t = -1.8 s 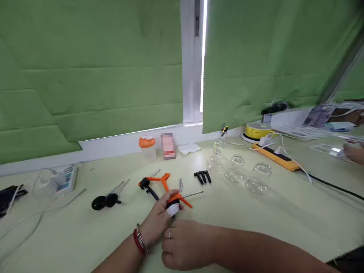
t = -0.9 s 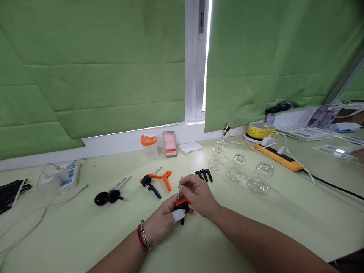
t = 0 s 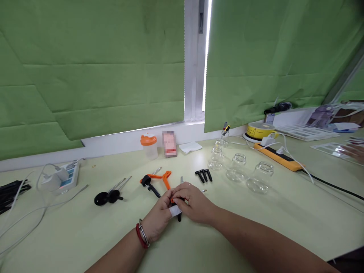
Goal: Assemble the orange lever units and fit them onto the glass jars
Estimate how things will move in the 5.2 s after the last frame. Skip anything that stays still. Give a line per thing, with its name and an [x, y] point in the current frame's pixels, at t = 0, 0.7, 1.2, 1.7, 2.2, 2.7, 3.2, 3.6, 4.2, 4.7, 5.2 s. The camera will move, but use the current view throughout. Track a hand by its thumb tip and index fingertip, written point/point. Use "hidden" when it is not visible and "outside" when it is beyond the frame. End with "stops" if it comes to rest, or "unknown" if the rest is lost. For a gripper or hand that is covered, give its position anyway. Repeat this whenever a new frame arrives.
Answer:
black pump head with orange lever and metal rod: [176, 206] [174, 197] [169, 189] [160, 184] [162, 184] [161, 189] [161, 190] [162, 190] [166, 190] [171, 189] [169, 189]
black plastic spout: [200, 177] [199, 175] [198, 174] [190, 177] [182, 190] [181, 194] [181, 193] [180, 195] [179, 202] [180, 210] [179, 216]
left hand: [186, 208]/[186, 189] [179, 202]/[179, 191] [173, 192]/[171, 184] [163, 185]/[162, 181] [166, 187]/[165, 183] [171, 194]/[166, 182] [171, 196]/[167, 185] [170, 197]/[168, 186] [174, 205]/[165, 177] [183, 222]/[171, 180] [186, 232]/[175, 181]
right hand: [177, 200]/[171, 206] [196, 170]/[194, 171] [201, 178]/[203, 180] [191, 178]/[192, 179] [183, 191]/[180, 190] [182, 196]/[178, 194] [182, 195]/[180, 195] [181, 198]/[179, 198] [179, 207]/[171, 207] [175, 212]/[170, 208] [175, 208]/[174, 214]

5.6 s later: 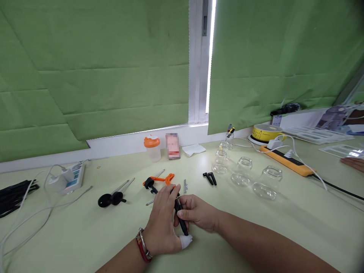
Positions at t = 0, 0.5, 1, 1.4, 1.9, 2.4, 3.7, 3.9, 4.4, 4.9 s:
black pump head with orange lever and metal rod: [176, 196] [174, 196] [175, 196] [175, 197] [175, 195] [174, 205] [177, 218] [177, 217] [178, 211] [177, 212]
small metal pin: hidden hidden hidden hidden hidden hidden hidden hidden [186, 189] [184, 205]
left hand: [185, 234]/[180, 187] [193, 248]/[183, 187] [192, 253]/[186, 190] [188, 241]/[185, 189] [188, 236]/[185, 189] [184, 230]/[177, 186] [180, 226]/[187, 202] [179, 210]/[186, 199] [181, 206]/[188, 194] [182, 209]/[190, 195]
right hand: [178, 215]/[171, 213] [174, 216]/[173, 219] [174, 218]/[173, 220] [175, 218]/[173, 220] [175, 215]/[173, 218] [189, 184]/[189, 189] [191, 191]/[189, 193] [193, 195]/[191, 197] [187, 190]/[185, 189] [185, 209]/[183, 206]

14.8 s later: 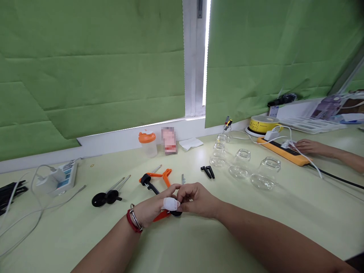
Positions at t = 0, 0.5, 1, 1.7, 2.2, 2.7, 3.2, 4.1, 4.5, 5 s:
black pump head with orange lever and metal rod: [173, 212] [174, 213] [174, 200] [174, 197] [171, 177] [163, 183] [137, 172] [134, 185] stops
black plastic spout: hidden hidden [178, 208] [180, 207] [180, 192] [184, 189] [155, 179] [146, 193] [147, 190] [147, 190]
black pump head with metal rod: [113, 196] [113, 196] [113, 196] [113, 196] [113, 196] [113, 196] [113, 196] hidden hidden [123, 185]
left hand: [178, 208]/[188, 191] [180, 208]/[188, 191] [185, 222]/[187, 189] [187, 218]/[181, 182] [184, 204]/[172, 170] [172, 182]/[166, 172] [143, 171]/[138, 162] [129, 176]/[128, 176] [123, 185]/[120, 186] [122, 191]/[123, 187]
right hand: [178, 210]/[179, 206] [178, 210]/[176, 207] [180, 208]/[178, 202] [181, 205]/[180, 199] [179, 198]/[182, 203] [182, 191]/[183, 195] [184, 190]/[179, 187] [190, 181]/[186, 179] [187, 189]/[183, 191] [177, 199]/[169, 189]

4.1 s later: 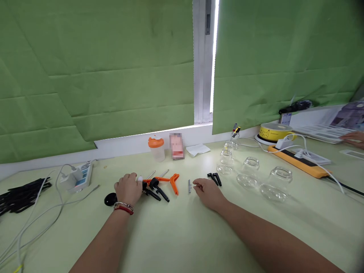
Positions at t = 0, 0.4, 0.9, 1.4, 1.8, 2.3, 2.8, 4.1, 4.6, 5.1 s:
black pump head with metal rod: hidden hidden [133, 186] [136, 172] [161, 181] [165, 183] [164, 188] [171, 196] [170, 196] [175, 195]
orange plastic lever: [174, 186] [174, 186] [174, 186] [174, 187] [177, 191] [190, 173] [184, 176] [183, 188] stops
left hand: [139, 178]/[137, 178] [133, 187]/[130, 187] [132, 192]/[132, 188] [134, 178]/[137, 171] [160, 185]/[168, 174] [162, 188]/[169, 179] [168, 188]/[172, 182] [177, 194]/[179, 189] [177, 191]/[176, 191] [175, 191]/[177, 190]
right hand: [196, 186]/[192, 185] [194, 194]/[189, 196] [183, 204]/[176, 193] [184, 202]/[181, 202] [188, 194]/[187, 200] [200, 174]/[201, 176] [196, 180]/[199, 180] [189, 190]/[185, 190] [192, 184]/[190, 186] [195, 180]/[193, 182]

